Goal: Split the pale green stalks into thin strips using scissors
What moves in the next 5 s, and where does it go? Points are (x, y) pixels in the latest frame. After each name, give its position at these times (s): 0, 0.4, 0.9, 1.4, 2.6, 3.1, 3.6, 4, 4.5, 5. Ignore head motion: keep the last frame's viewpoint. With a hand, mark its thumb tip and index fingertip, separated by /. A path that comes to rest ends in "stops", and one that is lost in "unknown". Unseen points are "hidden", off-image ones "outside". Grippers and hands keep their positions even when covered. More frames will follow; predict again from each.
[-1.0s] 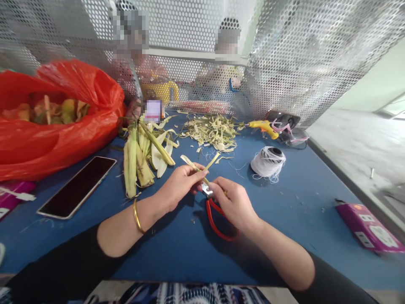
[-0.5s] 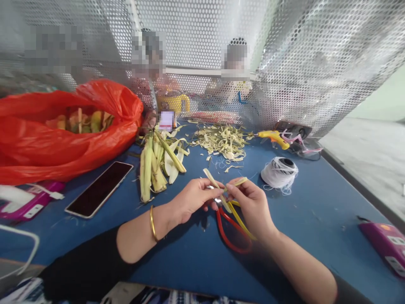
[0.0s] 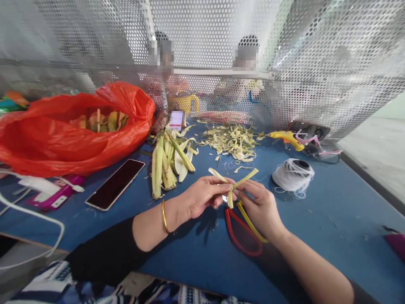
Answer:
cross of thin green husk strips: (231, 187) (227, 178) (233, 184) (244, 172) stops
short pale corn husk leaf: (181, 164) (181, 164) (181, 164) (181, 168) (215, 176) (236, 169) (227, 171) (231, 170) (233, 177) (223, 176)
pale corn husk leaf with curled tip: (189, 153) (189, 153) (189, 153) (189, 153) (189, 153) (189, 153) (182, 162) (215, 174) (219, 181) (210, 181)
left hand: (236, 186)/(235, 186) (227, 180)/(235, 176) (230, 186)/(236, 176) (193, 162)/(188, 164) (219, 166)/(215, 170) (184, 149)/(179, 153) (179, 157)/(174, 154) (207, 163)/(206, 167) (220, 172)/(217, 177) (197, 152)/(198, 154)
right hand: (233, 189)/(231, 197) (236, 185)/(233, 179) (240, 180)/(243, 187) (246, 176)/(254, 168) (227, 192)/(232, 203) (244, 179)/(247, 192) (232, 190)/(232, 195) (235, 186)/(236, 192) (226, 194)/(228, 195) (225, 197)/(226, 196)

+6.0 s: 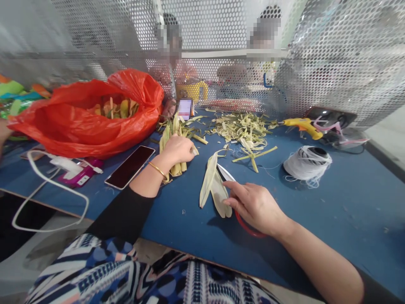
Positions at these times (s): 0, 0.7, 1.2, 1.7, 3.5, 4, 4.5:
long yellow-green corn husk leaf: (189, 149) (189, 132) (232, 139) (240, 170) (198, 168) stops
long tapered pale green husk leaf: hidden hidden hidden hidden hidden (198, 121) (193, 132)
left hand: (195, 152)/(193, 155) (187, 129)/(189, 130) (209, 127)/(209, 132) (240, 170)/(235, 169) (197, 107)/(194, 105) (207, 103)/(206, 104) (203, 89)/(208, 90)
right hand: (224, 199)/(223, 190) (224, 199)/(224, 190) (239, 173)/(235, 168) (247, 170)/(244, 174) (237, 174)/(241, 187) (242, 172)/(245, 179) (242, 167)/(240, 169)

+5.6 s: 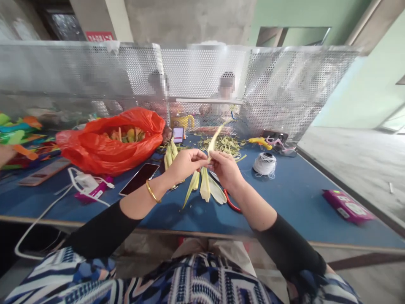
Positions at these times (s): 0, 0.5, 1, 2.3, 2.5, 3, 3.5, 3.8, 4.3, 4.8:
scissors with red and yellow handles: (229, 197) (229, 197) (229, 197) (229, 197) (229, 197) (232, 190) (240, 170) (236, 162) (239, 175) (246, 197)
long tapered pale green husk leaf: (213, 144) (236, 156) (229, 164) (238, 173) (238, 172) (223, 158) (218, 143) (219, 143) (213, 140) (227, 155)
left hand: (209, 161)/(206, 162) (231, 168)/(223, 162) (231, 163)/(228, 170) (233, 176)/(232, 179) (230, 174)/(227, 178) (222, 159)/(217, 163) (221, 146)/(214, 148) (221, 145)/(215, 144) (219, 142)/(216, 142) (227, 159)/(228, 155)
right hand: (209, 151)/(212, 156) (232, 163)/(235, 166) (242, 176)/(244, 183) (245, 169)/(244, 174) (248, 174)/(246, 177) (238, 197)/(234, 189) (229, 170)/(233, 167) (222, 156)/(228, 159) (232, 172)/(233, 171) (232, 170)/(235, 168)

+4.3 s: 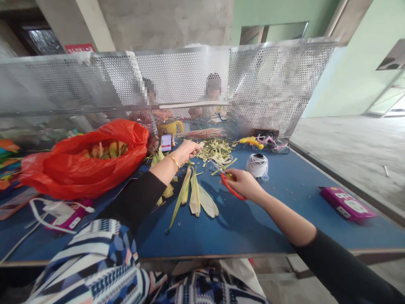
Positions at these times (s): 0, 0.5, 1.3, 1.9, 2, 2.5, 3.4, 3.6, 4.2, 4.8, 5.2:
scissors with red and yellow handles: (229, 182) (239, 205) stops
long tapered pale green husk leaf: (199, 146) (214, 162) (206, 159) (203, 163) (202, 162) (202, 160) (203, 173) (205, 173) (220, 180) (219, 181) (213, 181)
left hand: (206, 147)/(203, 149) (214, 167)/(215, 162) (213, 166)/(210, 170) (209, 166)/(205, 170) (209, 165)/(205, 170) (215, 166)/(210, 173) (214, 169)/(212, 172) (215, 169)/(212, 173) (216, 173)/(214, 173) (221, 174)/(213, 175) (215, 171)/(213, 174)
right hand: (221, 180)/(223, 178) (219, 179)/(224, 176) (214, 168)/(217, 170) (211, 175)/(209, 173) (211, 176)/(207, 175) (215, 173)/(209, 175) (214, 171)/(214, 173) (214, 171)/(216, 174) (212, 172)/(217, 173) (212, 173)/(218, 174) (212, 173)/(218, 171)

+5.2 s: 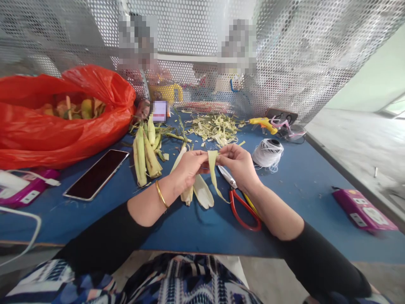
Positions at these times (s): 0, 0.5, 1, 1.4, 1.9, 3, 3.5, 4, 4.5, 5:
long tapered pale green husk leaf: (213, 167) (201, 154) (207, 160) (222, 166) (224, 167) (204, 158) (210, 163) (204, 156) (214, 146) (214, 142)
left hand: (217, 155)/(214, 159) (212, 154)/(209, 157) (216, 153)/(213, 156) (218, 156)/(214, 158) (222, 159)/(215, 158) (216, 153)/(214, 157) (225, 156)/(217, 160) (215, 156)/(215, 158) stops
right hand: (214, 157)/(221, 155) (214, 156)/(212, 158) (218, 155)/(217, 157) (218, 155)/(219, 157) (217, 155)/(222, 156) (217, 155)/(216, 158) (218, 156)/(223, 156) (217, 156)/(221, 156) (218, 155)/(217, 158) (219, 156)/(221, 155)

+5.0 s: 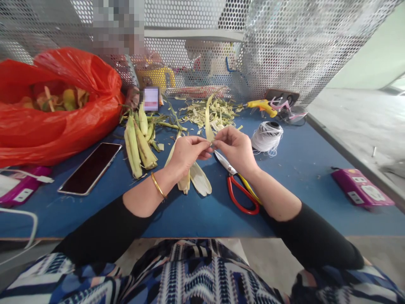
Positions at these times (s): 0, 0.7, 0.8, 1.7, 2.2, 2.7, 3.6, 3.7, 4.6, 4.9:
long tapered pale green husk leaf: (209, 127) (203, 126) (202, 125) (209, 128) (208, 128) (208, 128) (203, 130) (204, 131) (202, 137) (200, 137)
left hand: (213, 142)/(212, 146) (210, 140)/(209, 145) (210, 140)/(208, 145) (211, 141)/(211, 145) (209, 143)/(208, 142) (211, 141)/(209, 144) (210, 139)/(207, 144) (207, 139)/(207, 143) (203, 142)/(204, 141) (202, 142)/(203, 139)
right hand: (215, 143)/(218, 142) (211, 143)/(213, 143) (211, 142)/(212, 143) (213, 140)/(215, 143) (213, 142)/(213, 144) (214, 142)/(213, 144) (211, 144)/(209, 149) (211, 144)/(209, 149) (211, 145)/(208, 152) (210, 145)/(208, 153)

